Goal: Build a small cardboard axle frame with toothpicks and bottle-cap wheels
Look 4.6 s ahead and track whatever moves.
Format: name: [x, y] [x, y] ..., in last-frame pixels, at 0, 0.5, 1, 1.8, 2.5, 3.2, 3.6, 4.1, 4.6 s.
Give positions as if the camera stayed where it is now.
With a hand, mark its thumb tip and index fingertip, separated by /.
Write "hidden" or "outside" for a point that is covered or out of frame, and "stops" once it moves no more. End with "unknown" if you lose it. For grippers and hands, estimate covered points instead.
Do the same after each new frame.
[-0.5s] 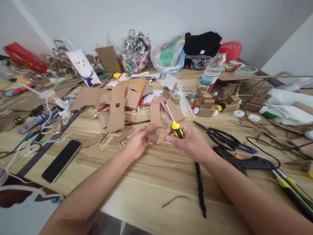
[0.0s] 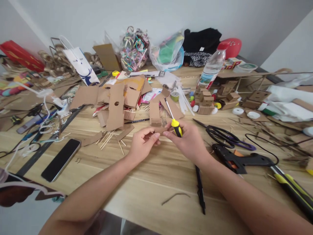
small folded cardboard piece: [158, 129] [142, 120] [143, 118] [144, 119] [143, 120] stops
yellow and black screwdriver: [175, 123] [161, 136] [158, 140] [162, 136] [163, 137] [163, 138] [164, 137] [166, 137] [173, 127]
left hand: [164, 133]/[161, 133] [146, 119]/[145, 121] [145, 119]/[146, 120] [142, 123]/[144, 119] [143, 122]/[145, 124] [141, 123]/[144, 127] [144, 121]/[147, 125] [144, 125]/[145, 129] [150, 131]/[146, 140]
right hand: [163, 132]/[164, 130] [158, 138]/[156, 143] [155, 142]/[154, 146] [159, 138]/[156, 138] [162, 140]/[158, 138] [164, 141]/[161, 138] [165, 139]/[160, 139] [168, 139]/[165, 138] [175, 128]/[169, 127]

